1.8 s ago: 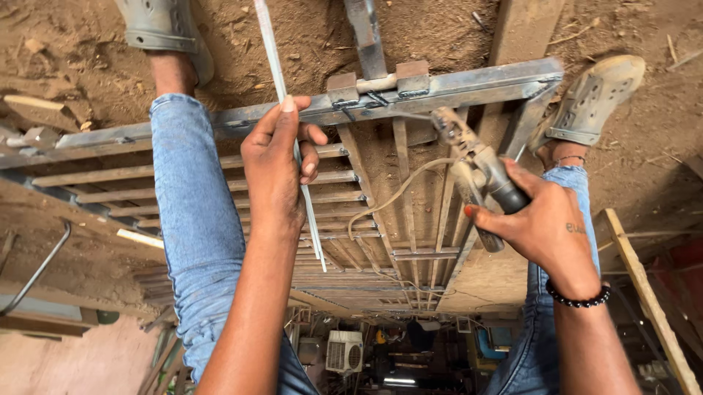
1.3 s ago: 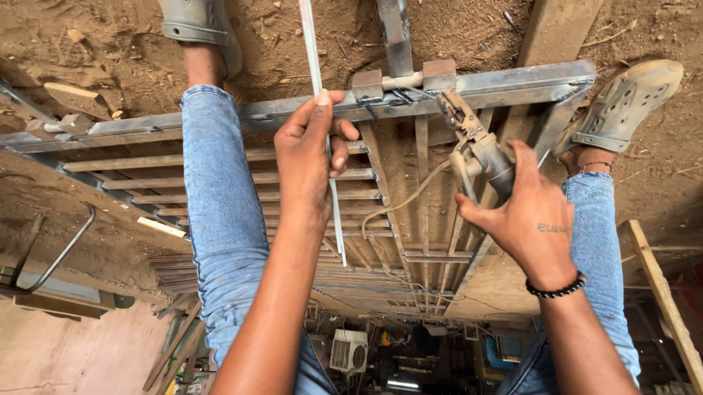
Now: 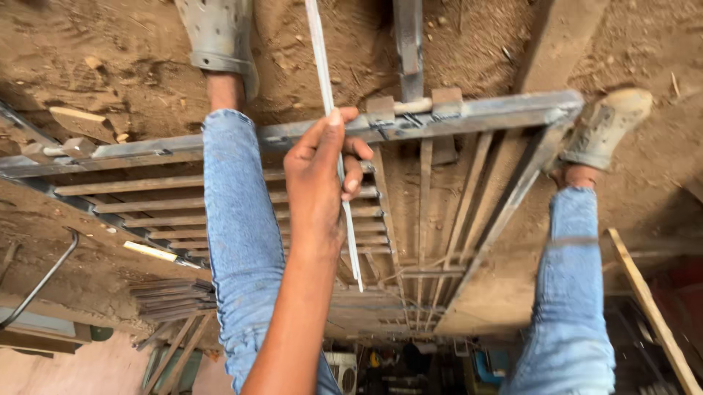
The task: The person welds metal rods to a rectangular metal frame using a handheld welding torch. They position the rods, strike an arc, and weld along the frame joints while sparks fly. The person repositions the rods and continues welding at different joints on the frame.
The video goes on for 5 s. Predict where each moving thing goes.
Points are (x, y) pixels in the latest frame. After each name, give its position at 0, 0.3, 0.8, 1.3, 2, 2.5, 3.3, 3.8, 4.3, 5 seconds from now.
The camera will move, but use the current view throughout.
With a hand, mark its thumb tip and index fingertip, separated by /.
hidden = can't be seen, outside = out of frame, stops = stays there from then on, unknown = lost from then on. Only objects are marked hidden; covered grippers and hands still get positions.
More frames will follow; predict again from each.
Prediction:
welding electrode holder: hidden (674, 161) (485, 155) (484, 163) (482, 154) (474, 150) (466, 152) stops
bunch of welding rods: (335, 137) (333, 131) (352, 143) (363, 133) (352, 137) (353, 138) stops
left hand: (335, 116)/(357, 111) (334, 116)/(354, 111) (365, 132)/(378, 122) (373, 126)/(377, 114) (346, 117)/(371, 121) (349, 116)/(373, 119) (354, 117)/(374, 119) stops
right hand: (631, 130)/(685, 100) (610, 176)/(679, 132) (483, 207)/(519, 157) (469, 196)/(502, 147) (472, 204)/(507, 157) (464, 199)/(498, 154) (456, 196)/(488, 152) stops

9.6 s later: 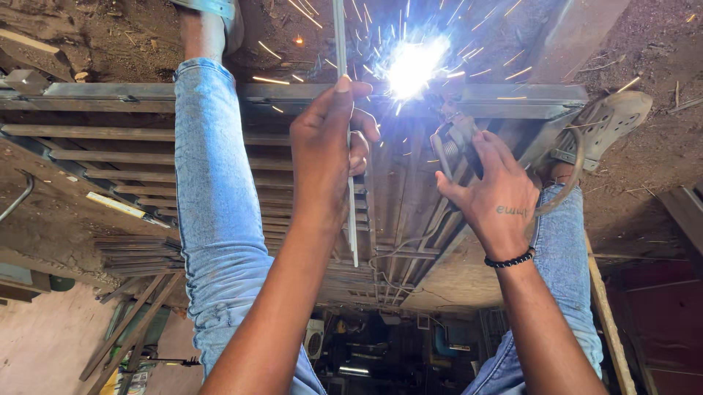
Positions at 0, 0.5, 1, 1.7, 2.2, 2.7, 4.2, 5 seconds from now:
right hand: (437, 177)/(480, 136) (436, 174)/(478, 134) (437, 172)/(479, 133) (439, 173)/(477, 131) (435, 170)/(476, 131) (434, 168)/(474, 128) (433, 166)/(473, 127) (433, 163)/(465, 117)

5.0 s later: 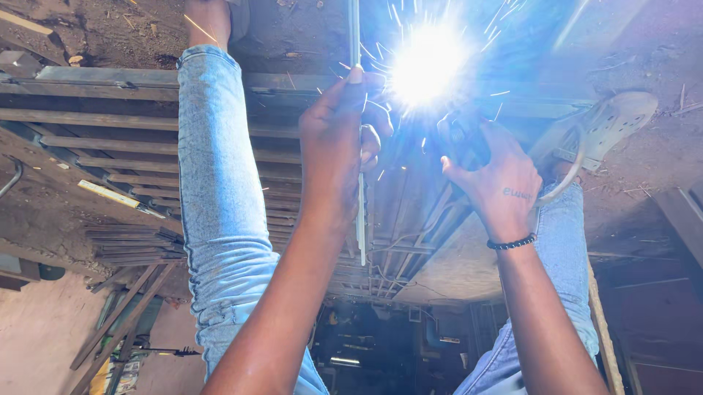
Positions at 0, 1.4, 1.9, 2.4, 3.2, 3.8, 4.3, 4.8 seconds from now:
welding electrode holder: (461, 125) (462, 119) (461, 120) (464, 122) (512, 189) (625, 216) (600, 210) (584, 210)
bunch of welding rods: (357, 106) (355, 102) (357, 103) (363, 100) (512, 133) (580, 171) (530, 146) (502, 155)
single welding rod: hidden hidden hidden hidden hidden (589, 177) (539, 163) (485, 159)
left hand: (360, 75)/(382, 82) (355, 70)/(382, 79) (357, 70)/(383, 77) (368, 65)/(392, 70) (506, 150)/(497, 137) (578, 186)/(564, 166) (521, 170)/(497, 169) (496, 169)/(476, 162)
right hand: (444, 162)/(479, 116) (443, 156)/(485, 117) (442, 159)/(480, 116) (446, 160)/(480, 120) (505, 234)/(490, 187) (620, 269)/(577, 210) (598, 269)/(561, 202) (566, 252)/(559, 213)

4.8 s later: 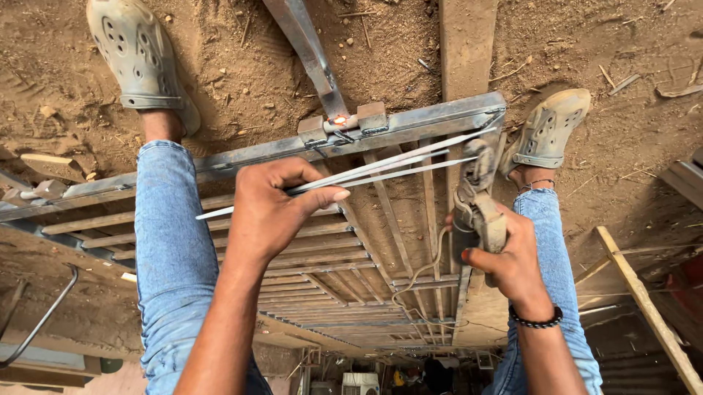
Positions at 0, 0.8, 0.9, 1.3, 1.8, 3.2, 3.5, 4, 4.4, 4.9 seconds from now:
welding electrode holder: (478, 208) (466, 223) (481, 216) (453, 218) (550, 186) (527, 190) (524, 190) (530, 189) (550, 212) (497, 265)
bunch of welding rods: (346, 177) (307, 194) (284, 192) (261, 181) (272, 213) (290, 212) (293, 214) (307, 199) (270, 184) (186, 168)
single welding rod: (351, 183) (314, 182) (310, 182) (294, 181) (518, 61) (444, 83) (441, 86) (466, 82) (482, 82) (393, 156)
left hand: (341, 190)/(328, 188) (318, 194)/(302, 190) (302, 194)/(285, 195) (268, 179)/(255, 188) (281, 195)/(288, 180) (308, 197)/(308, 180) (312, 199)/(311, 180) (312, 194)/(311, 191) (269, 167)/(276, 159) (165, 135)/(180, 114)
right hand: (471, 253)/(458, 217) (469, 254)/(468, 205) (479, 254)/(477, 206) (463, 259)/(463, 210) (526, 220)/(527, 202) (503, 225)/(507, 181) (501, 225)/(505, 186) (508, 225)/(511, 185) (535, 245)/(538, 209) (467, 316)/(534, 265)

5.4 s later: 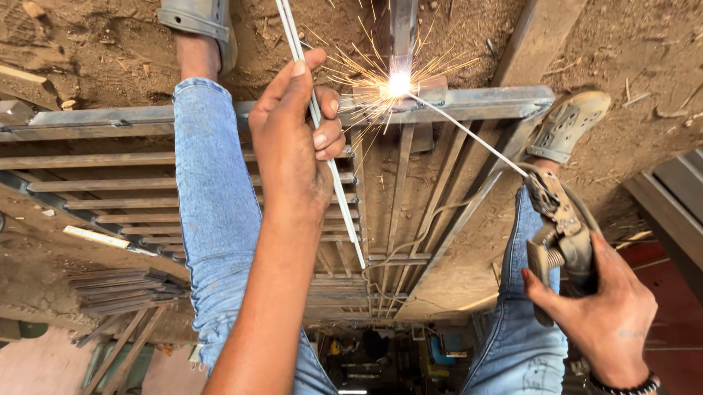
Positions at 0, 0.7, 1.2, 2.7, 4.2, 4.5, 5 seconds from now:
bunch of welding rods: (316, 118) (330, 117) (330, 119) (332, 123) stops
left hand: (302, 66)/(320, 50) (316, 64)/(335, 48) (320, 66)/(336, 49) (322, 68)/(339, 53) stops
right hand: (529, 271)/(595, 231) (520, 269)/(573, 235) (524, 271)/(572, 237) (520, 267)/(570, 232) (516, 263)/(567, 230) (517, 260)/(567, 228) (517, 258)/(565, 225)

